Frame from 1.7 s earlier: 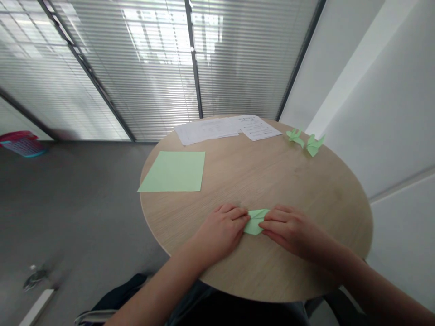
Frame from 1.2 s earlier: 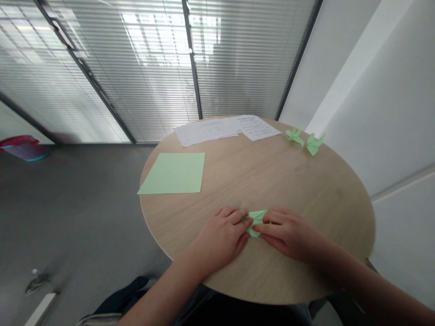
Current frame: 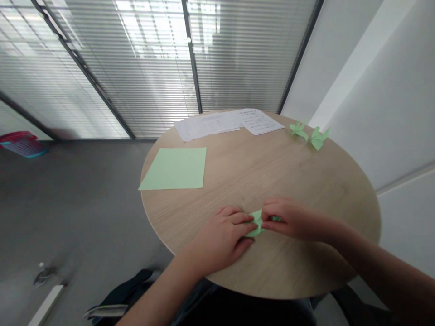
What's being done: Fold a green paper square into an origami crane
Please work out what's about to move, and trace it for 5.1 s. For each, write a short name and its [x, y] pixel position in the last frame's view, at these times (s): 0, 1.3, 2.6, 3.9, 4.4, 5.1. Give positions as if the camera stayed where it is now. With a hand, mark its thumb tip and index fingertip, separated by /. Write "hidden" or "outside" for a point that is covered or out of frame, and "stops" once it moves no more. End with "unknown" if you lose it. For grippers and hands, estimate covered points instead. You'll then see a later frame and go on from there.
left hand: [253, 242]/[262, 231] [254, 239]/[257, 239] [255, 242]/[263, 233] [256, 247]/[263, 235] [256, 246]/[262, 234] [248, 250]/[249, 240]
right hand: [263, 225]/[268, 228] [263, 225]/[269, 231] [265, 220]/[271, 227] [267, 220]/[273, 225] [283, 214]/[283, 215] [278, 233]/[265, 228]

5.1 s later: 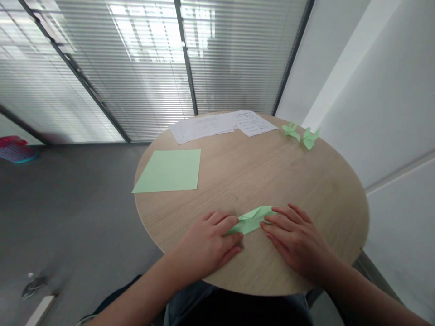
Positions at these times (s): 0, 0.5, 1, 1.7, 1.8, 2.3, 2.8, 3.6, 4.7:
partly folded green origami paper: [252, 220] [253, 221] [255, 220] [250, 161] [251, 148] [240, 160] [243, 165] [242, 169] [245, 171]
left hand: [241, 249]/[243, 240] [245, 220]/[246, 218] [247, 226]/[246, 227] [216, 152]/[215, 149] [228, 141]/[231, 146] [243, 159]/[244, 165] [245, 164]/[243, 169] [242, 164]/[238, 172] [243, 168]/[242, 174]
right hand: [271, 232]/[259, 228] [264, 225]/[264, 229] [262, 220]/[256, 214] [250, 165]/[254, 169] [251, 152]/[252, 158] [247, 162]/[244, 159] [246, 164]/[244, 169] [244, 165]/[242, 170] unknown

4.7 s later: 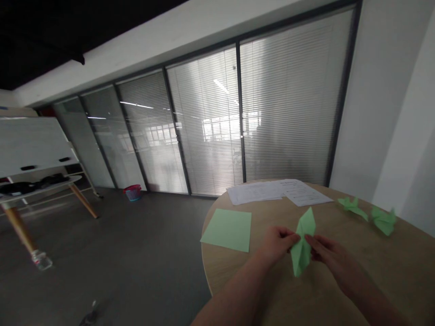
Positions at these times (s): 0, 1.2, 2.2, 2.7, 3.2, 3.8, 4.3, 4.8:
partly folded green origami paper: [302, 241] [300, 235] [304, 235] [301, 235] [300, 235] [296, 233] stops
left hand: [300, 236]/[300, 244] [298, 231]/[296, 238] [303, 228]/[303, 237] [300, 226]/[300, 236] [300, 226]/[299, 232] [298, 229]/[295, 226] stops

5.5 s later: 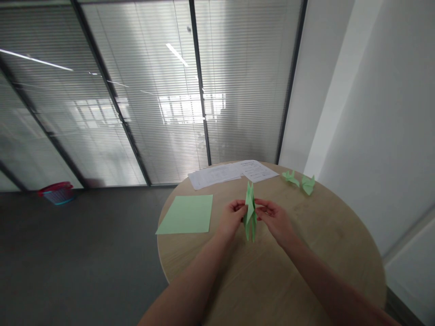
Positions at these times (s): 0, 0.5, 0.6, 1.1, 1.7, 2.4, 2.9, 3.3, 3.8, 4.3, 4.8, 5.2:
right hand: [254, 210]/[252, 203] [257, 209]/[259, 204] [257, 209]/[259, 203] [258, 207]/[257, 200] [258, 207]/[257, 201] [254, 209]/[256, 208] [253, 211]/[253, 210] [252, 212]/[252, 212] [252, 210]/[254, 210] [256, 209]/[256, 210] [256, 207]/[256, 207] [254, 210]/[256, 206]

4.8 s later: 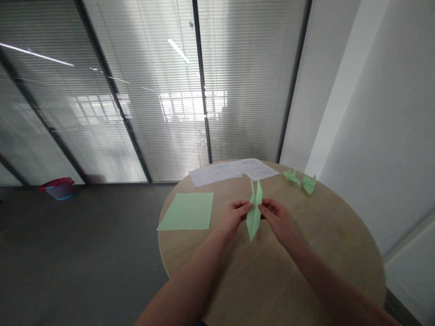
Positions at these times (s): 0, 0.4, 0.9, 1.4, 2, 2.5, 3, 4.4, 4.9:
partly folded green origami paper: [255, 210] [253, 209] [255, 206] [254, 207] [256, 208] [256, 209] [256, 214] [253, 220] [255, 218]
right hand: [257, 205]/[256, 205] [255, 208]/[256, 204] [256, 206]/[258, 206] [256, 207]/[257, 201] [256, 207]/[257, 206] [256, 207]/[257, 207] [252, 210]/[251, 214] [249, 217]/[248, 219] [250, 212]/[249, 219]

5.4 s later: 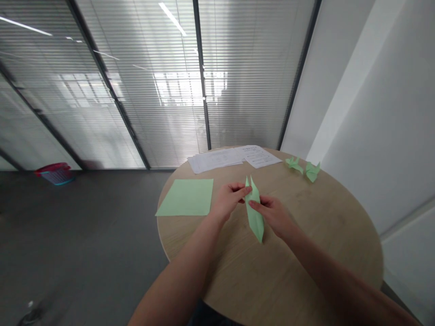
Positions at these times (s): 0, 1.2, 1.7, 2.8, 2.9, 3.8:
left hand: [254, 189]/[253, 193] [245, 183]/[245, 183] [245, 185]/[246, 182] [251, 187]/[250, 193] [249, 184]/[248, 190] [247, 184]/[246, 186]

